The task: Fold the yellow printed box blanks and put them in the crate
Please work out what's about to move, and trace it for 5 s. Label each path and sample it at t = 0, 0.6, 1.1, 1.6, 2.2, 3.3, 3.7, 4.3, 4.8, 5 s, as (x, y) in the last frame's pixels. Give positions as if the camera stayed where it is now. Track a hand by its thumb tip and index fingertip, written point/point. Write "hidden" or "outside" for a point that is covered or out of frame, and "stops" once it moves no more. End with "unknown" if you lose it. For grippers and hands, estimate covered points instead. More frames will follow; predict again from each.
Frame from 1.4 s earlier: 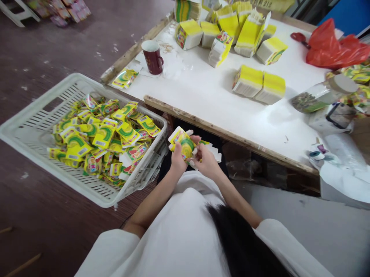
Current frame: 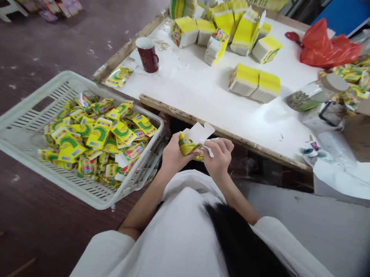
yellow printed box blank: (193, 141) (195, 142) (195, 140) (196, 142) (191, 138) (188, 147) (192, 146) hidden hidden hidden
yellow printed box blank: hidden hidden hidden hidden hidden hidden hidden (194, 146) (179, 142) (172, 145)
left hand: (199, 154)/(184, 135) (202, 155)/(185, 135) (194, 147)/(188, 135) (187, 147)/(188, 134) (194, 146)/(182, 129) (191, 158)/(187, 142) (195, 156)/(188, 138) (181, 138)/(176, 135) (174, 140)/(186, 135) (155, 138)/(177, 141)
right hand: (205, 145)/(200, 146) (206, 137)/(204, 142) (198, 143)/(205, 148) (196, 146)/(201, 149) (200, 147)/(197, 146) (193, 154)/(188, 146) (193, 153)/(196, 136) (201, 155)/(203, 151) (186, 155)/(195, 150) (178, 165)/(186, 156)

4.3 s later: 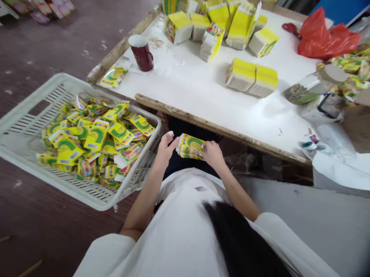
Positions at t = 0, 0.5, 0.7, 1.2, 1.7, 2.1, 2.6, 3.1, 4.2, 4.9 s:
yellow printed box blank: (193, 144) (177, 140) (170, 144) (183, 142) (188, 142) (188, 140) (188, 138) (189, 143) (197, 146) (194, 140)
left hand: (179, 137)/(174, 133) (171, 139)/(184, 133) (152, 138)/(175, 140) (182, 135)/(182, 136) (183, 139)/(187, 131) (184, 138)/(187, 133) (181, 138)/(185, 135) (181, 136)/(177, 134) (196, 157)/(194, 140) (189, 148)/(185, 135)
right hand: (200, 153)/(202, 149) (185, 154)/(193, 149) (176, 164)/(185, 155) (189, 152)/(191, 145) (197, 150)/(197, 142) (195, 150)/(196, 142) (195, 143)/(197, 144) (195, 146)/(198, 149) (198, 140)/(188, 141) (197, 145)/(198, 148)

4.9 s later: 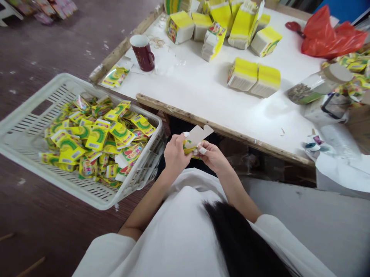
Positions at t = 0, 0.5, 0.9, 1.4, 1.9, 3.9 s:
yellow printed box blank: (194, 140) (196, 140) (194, 139) (197, 142) (200, 143) (103, 133)
small stack of flat yellow box blanks: (189, 154) (189, 154) (189, 154) (189, 154) hidden (191, 146)
left hand: (190, 148)/(185, 135) (190, 147)/(188, 135) (193, 147)/(183, 132) (195, 150)/(187, 136) (195, 151)/(192, 139) (131, 133)/(101, 121)
right hand: (198, 145)/(198, 148) (196, 145)/(202, 147) (200, 145)/(201, 147) (198, 145)/(194, 144) (194, 146)/(193, 142) (196, 155)/(197, 133)

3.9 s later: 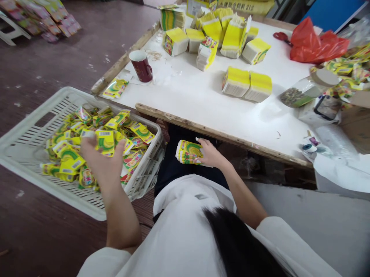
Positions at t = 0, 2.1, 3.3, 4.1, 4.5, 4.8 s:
yellow printed box blank: hidden hidden hidden (211, 101) (217, 91) hidden
small stack of flat yellow box blanks: (190, 152) (189, 156) (204, 112) stops
pile of folded yellow boxes: (97, 150) (97, 150) (97, 150) (101, 150) (104, 152) (111, 151)
left hand: (131, 142)/(103, 131) (181, 147)/(176, 144) (199, 104)/(188, 102) (142, 149)/(130, 140) (120, 143)/(102, 136) (92, 128)/(72, 125)
right hand: (195, 161)/(196, 139) (193, 160)/(187, 145) (210, 105)/(212, 100) (215, 112)/(223, 104) (215, 99)/(230, 94) unknown

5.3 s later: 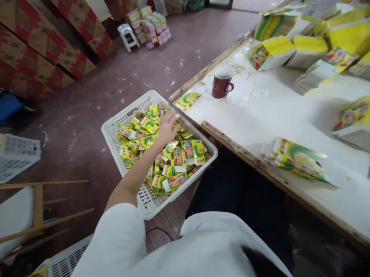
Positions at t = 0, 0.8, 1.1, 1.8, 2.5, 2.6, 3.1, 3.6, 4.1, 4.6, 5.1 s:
yellow printed box blank: hidden (269, 173) (273, 185) (283, 196) (303, 205) (305, 206) (292, 200) (269, 203) (277, 204) (277, 200) (275, 197)
left hand: (176, 124)/(175, 116) (263, 194)/(262, 150) (269, 184)/(299, 182) (270, 175)/(291, 184) (300, 187)/(297, 187) (297, 191)/(289, 185) (288, 193)/(277, 189) (272, 205)/(252, 157) (266, 211)/(267, 185) (262, 201)/(266, 181) (260, 197)/(266, 183)

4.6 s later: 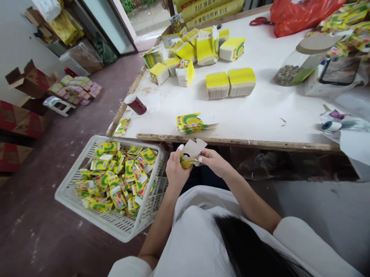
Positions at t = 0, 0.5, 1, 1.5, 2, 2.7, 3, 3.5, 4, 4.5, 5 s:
yellow printed box blank: (190, 154) (187, 153) (197, 158) (188, 157) (185, 159) (185, 156) (149, 155) hidden hidden hidden hidden
yellow printed box blank: hidden hidden hidden hidden hidden hidden hidden (189, 120) (172, 139) (166, 155) (180, 152)
left hand: (192, 161)/(180, 147) (186, 158)/(177, 148) (196, 166)/(191, 154) (191, 166)/(183, 152) (190, 166)/(184, 152) (189, 163)/(182, 149) (162, 161)/(143, 150) (182, 158)/(176, 148) (159, 153)/(173, 141) (142, 164)/(168, 144) (174, 152)/(180, 151)
right hand: (193, 159)/(195, 158) (194, 159)/(196, 159) (190, 158)/(182, 151) (193, 158)/(185, 144) (192, 167)/(183, 160) (189, 161)/(184, 145) (191, 143)/(188, 132) (200, 124)/(200, 118) (188, 148)/(188, 142) (179, 162)/(178, 155) (183, 152)/(189, 154)

